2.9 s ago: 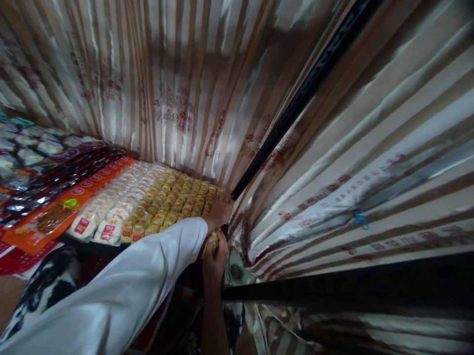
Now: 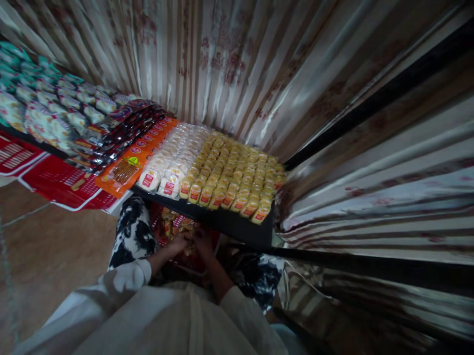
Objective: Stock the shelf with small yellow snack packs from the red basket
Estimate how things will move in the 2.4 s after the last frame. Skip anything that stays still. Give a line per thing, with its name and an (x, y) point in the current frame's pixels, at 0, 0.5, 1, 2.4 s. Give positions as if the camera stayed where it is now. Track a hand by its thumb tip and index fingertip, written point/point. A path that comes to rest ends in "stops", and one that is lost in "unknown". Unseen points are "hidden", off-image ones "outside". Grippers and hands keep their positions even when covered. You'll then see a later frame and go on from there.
small yellow snack pack: hidden (192, 238) (193, 236) (292, 181)
left hand: (191, 244)/(192, 244) (193, 243)/(191, 246) (187, 233)/(184, 238) (295, 183)/(294, 178)
right hand: (193, 234)/(192, 230) (199, 235)/(195, 234) (199, 238)/(197, 231) (270, 213)/(270, 203)

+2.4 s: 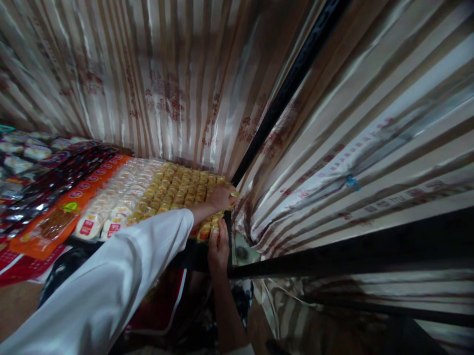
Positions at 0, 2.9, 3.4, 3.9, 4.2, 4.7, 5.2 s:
small yellow snack pack: hidden hidden (152, 292) (174, 256) (201, 242) (232, 212) (235, 206)

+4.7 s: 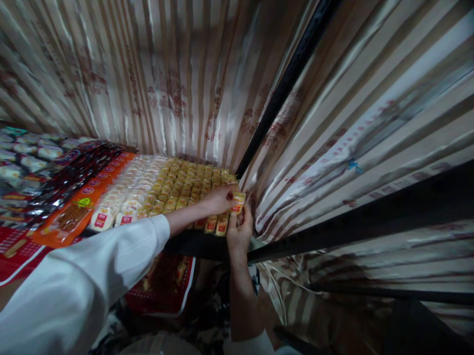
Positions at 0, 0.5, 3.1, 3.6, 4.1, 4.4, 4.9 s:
small yellow snack pack: hidden hidden hidden hidden (158, 272) (158, 270) (177, 249)
right hand: (235, 214)/(244, 203) (236, 212)/(240, 204) (157, 281)/(154, 279) unknown

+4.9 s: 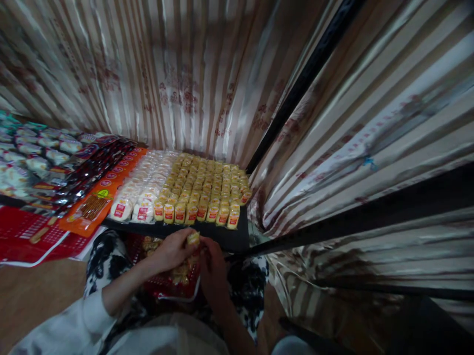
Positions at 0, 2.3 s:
small yellow snack pack: (193, 239) (249, 198)
left hand: (196, 244)/(198, 238) (247, 201)/(247, 200)
right hand: (204, 251)/(200, 240) (247, 211)/(245, 202)

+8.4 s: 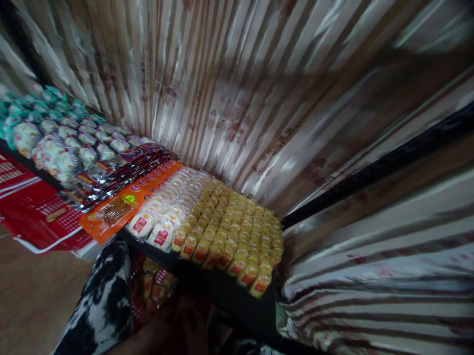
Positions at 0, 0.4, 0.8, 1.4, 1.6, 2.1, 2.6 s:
small yellow snack pack: hidden (204, 316) (259, 313) (308, 277) (299, 276) (286, 275) hidden
left hand: (180, 320)/(187, 311) (195, 331)/(201, 310) (252, 323)/(263, 302) (305, 280)/(304, 271) (294, 276)/(294, 271) (282, 276)/(280, 268) (283, 270)/(282, 268)
right hand: (180, 307)/(181, 301) (205, 330)/(205, 310) (257, 327)/(259, 304) (295, 325)/(304, 302) (291, 312)/(295, 294) (285, 296)/(278, 276) (284, 291)/(275, 273)

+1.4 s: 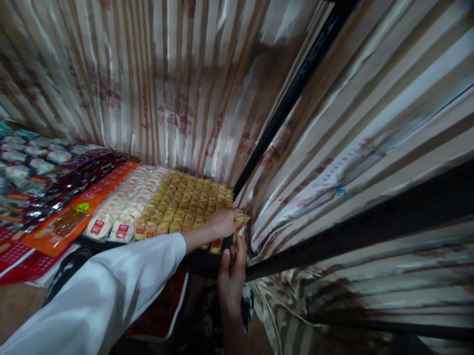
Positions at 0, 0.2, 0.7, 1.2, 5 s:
small yellow snack pack: (241, 219) (238, 222) (232, 226) hidden (226, 222)
left hand: (239, 223)/(241, 217) (236, 224)/(237, 221) (231, 228)/(230, 223) (231, 224)/(231, 223) unknown
right hand: (228, 251)/(238, 236) (229, 246)/(237, 235) (231, 240)/(230, 230) (231, 237)/(228, 229) (151, 283)/(153, 279)

